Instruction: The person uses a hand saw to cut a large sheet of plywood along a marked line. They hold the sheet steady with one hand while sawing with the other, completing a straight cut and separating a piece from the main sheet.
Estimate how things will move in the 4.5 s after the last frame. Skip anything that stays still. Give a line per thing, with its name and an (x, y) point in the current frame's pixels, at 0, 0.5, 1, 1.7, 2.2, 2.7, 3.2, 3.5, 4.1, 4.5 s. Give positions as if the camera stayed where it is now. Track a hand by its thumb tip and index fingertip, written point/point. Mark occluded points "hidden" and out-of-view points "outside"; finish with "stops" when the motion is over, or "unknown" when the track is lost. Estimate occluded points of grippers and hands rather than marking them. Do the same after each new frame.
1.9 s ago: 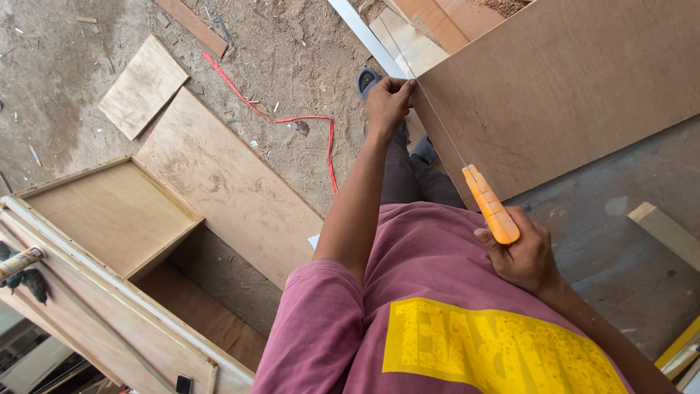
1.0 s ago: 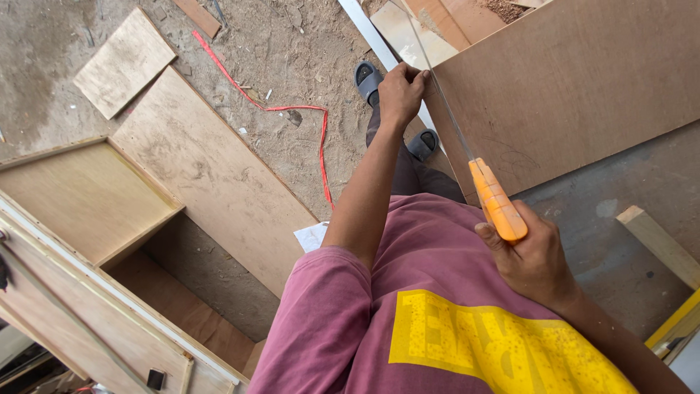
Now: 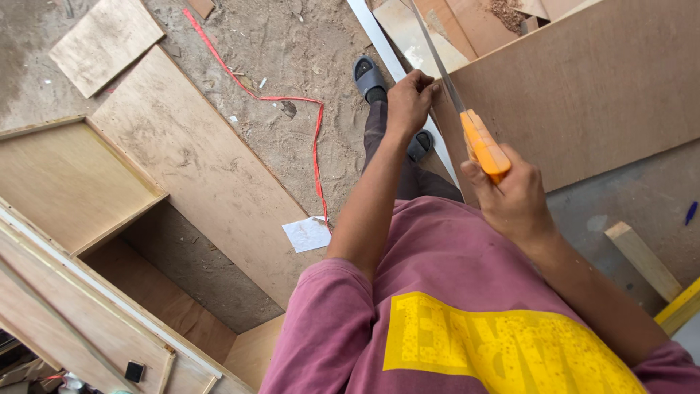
hand saw with orange handle: (465, 112) (469, 137) (479, 119) (465, 91) (462, 78) (470, 85) (484, 125) (452, 65) (475, 135) (479, 126)
left hand: (434, 78)/(429, 74) (439, 83)/(433, 91) (444, 78)/(435, 90) (447, 69)/(439, 76) (447, 74)/(441, 75) (445, 70)/(438, 71) (441, 68)/(435, 69) (440, 71)/(434, 71) stops
right hand: (467, 169)/(484, 171) (468, 201)/(488, 202) (493, 179)/(492, 181) (472, 137)/(481, 142) (465, 124)/(481, 137) (471, 135)/(474, 133) (490, 174)/(484, 160) (462, 107)/(465, 119) (474, 170)/(474, 165) (477, 166)/(478, 160)

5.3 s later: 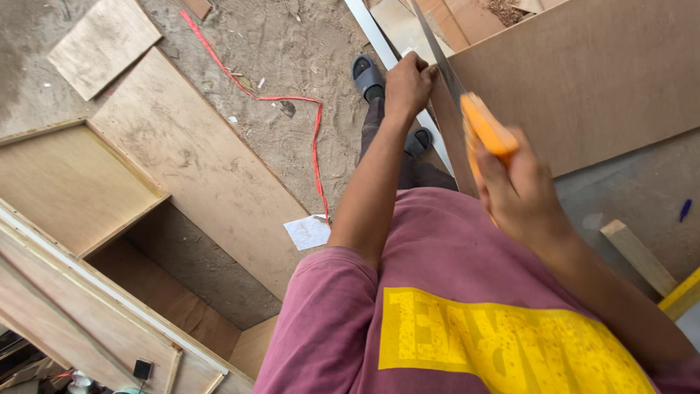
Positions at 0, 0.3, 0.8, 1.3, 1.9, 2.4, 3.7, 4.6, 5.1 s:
hand saw with orange handle: (464, 97) (453, 78) (438, 60) (447, 82) (465, 124) (467, 109) (462, 102) (462, 101) (445, 64)
right hand: (487, 158)/(487, 162) (470, 117)/(480, 118) (456, 94)/(463, 101) (465, 124)/(471, 127) (484, 158)/(488, 159) (490, 149)/(491, 149) (482, 152)/(485, 152) (489, 150)/(489, 161) (463, 106)/(468, 114)

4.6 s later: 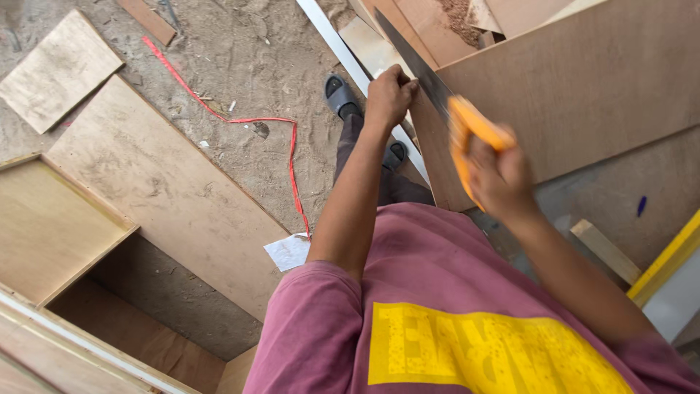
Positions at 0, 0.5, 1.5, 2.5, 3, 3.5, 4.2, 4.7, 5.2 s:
hand saw with orange handle: (453, 102) (432, 71) (439, 77) (458, 88) (461, 76) (454, 95) (432, 44) (452, 71) (464, 103)
left hand: (416, 80)/(406, 80) (416, 77)/(407, 79) (413, 69)/(404, 69) (411, 51)/(403, 52) (413, 42)/(404, 40) (414, 60)/(405, 55) (416, 52)/(407, 47) (414, 52)/(405, 46) (411, 48)/(402, 41)
right hand: (480, 141)/(480, 151) (452, 106)/(455, 113) (448, 120)/(455, 119) (474, 134)/(476, 134) (468, 114)/(475, 114) (462, 133)/(466, 131) (445, 88)/(454, 92) (468, 121)/(476, 126) (480, 167)/(489, 154)

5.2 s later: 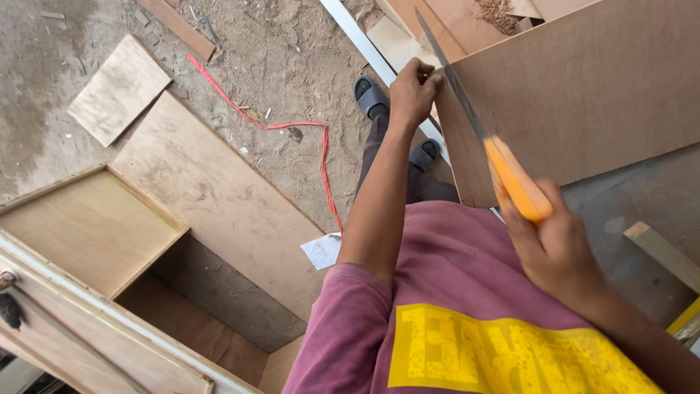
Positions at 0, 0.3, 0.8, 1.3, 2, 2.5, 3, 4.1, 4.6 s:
hand saw with orange handle: (489, 140) (477, 92) (532, 202) (492, 127) (501, 135) (508, 157) (503, 144) (506, 144) (482, 95)
left hand: (437, 73)/(428, 66) (438, 78)/(428, 72) (440, 70)/(428, 62) (436, 97)/(411, 88) (480, 183)/(477, 170) (459, 101)/(441, 83) (467, 117)/(444, 100) (469, 118)/(444, 106) (471, 112)/(445, 100)
right hand: (506, 204)/(517, 189) (496, 138)/(510, 137) (570, 280)/(568, 260) (511, 186)/(501, 172) (511, 192)/(522, 170) (521, 224)/(522, 219) (525, 211)/(527, 208) (518, 203)/(519, 189) (495, 142)/(505, 140)

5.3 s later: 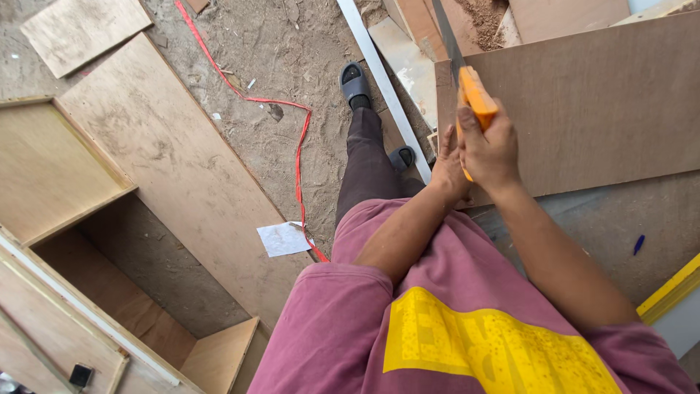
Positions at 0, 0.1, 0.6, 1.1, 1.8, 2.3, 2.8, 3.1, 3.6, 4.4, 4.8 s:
hand saw with orange handle: (464, 70) (468, 87) (473, 96) (502, 142) (472, 105) (460, 87) (462, 88) (463, 100) (464, 81) (469, 131) (485, 180)
left hand: (468, 201)/(487, 160) (469, 200)/(490, 154) (471, 192)/(494, 147) (446, 195)/(481, 147) (477, 182)/(499, 136) (486, 176)/(511, 140) (474, 182)/(492, 143) (487, 184)/(504, 146) (479, 173)/(499, 134) (482, 177)/(499, 142) (477, 185)/(499, 142)
right hand: (466, 113)/(469, 116) (474, 137)/(475, 141) (482, 155)/(485, 158) (504, 202)/(504, 203) (471, 160)/(477, 150) (458, 144)/(466, 136) (464, 152)/(469, 149) (456, 156)/(466, 147) (461, 143)/(471, 132) (465, 165)/(468, 155) (475, 224)/(480, 204)

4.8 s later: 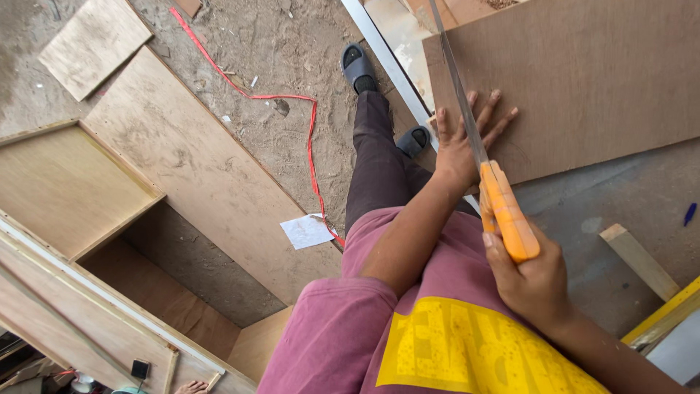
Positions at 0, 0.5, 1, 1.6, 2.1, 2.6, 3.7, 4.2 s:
hand saw with orange handle: (486, 163) (497, 191) (476, 135) (467, 78) (455, 180) (507, 210) (478, 176) (480, 171)
left hand: (489, 163)/(511, 113) (484, 181)/(509, 115) (488, 155)/(510, 109) (491, 155)/(507, 106) (473, 167)/(515, 103) (472, 187)/(511, 118) (476, 175)/(509, 130) (473, 177)/(512, 128)
right hand: (477, 214)/(482, 190) (498, 252)/(496, 242) (481, 211)/(484, 195) (471, 141)/(477, 142) (468, 277)/(474, 255) (510, 267)/(502, 259) (474, 221)/(480, 208) (485, 220)/(490, 212)

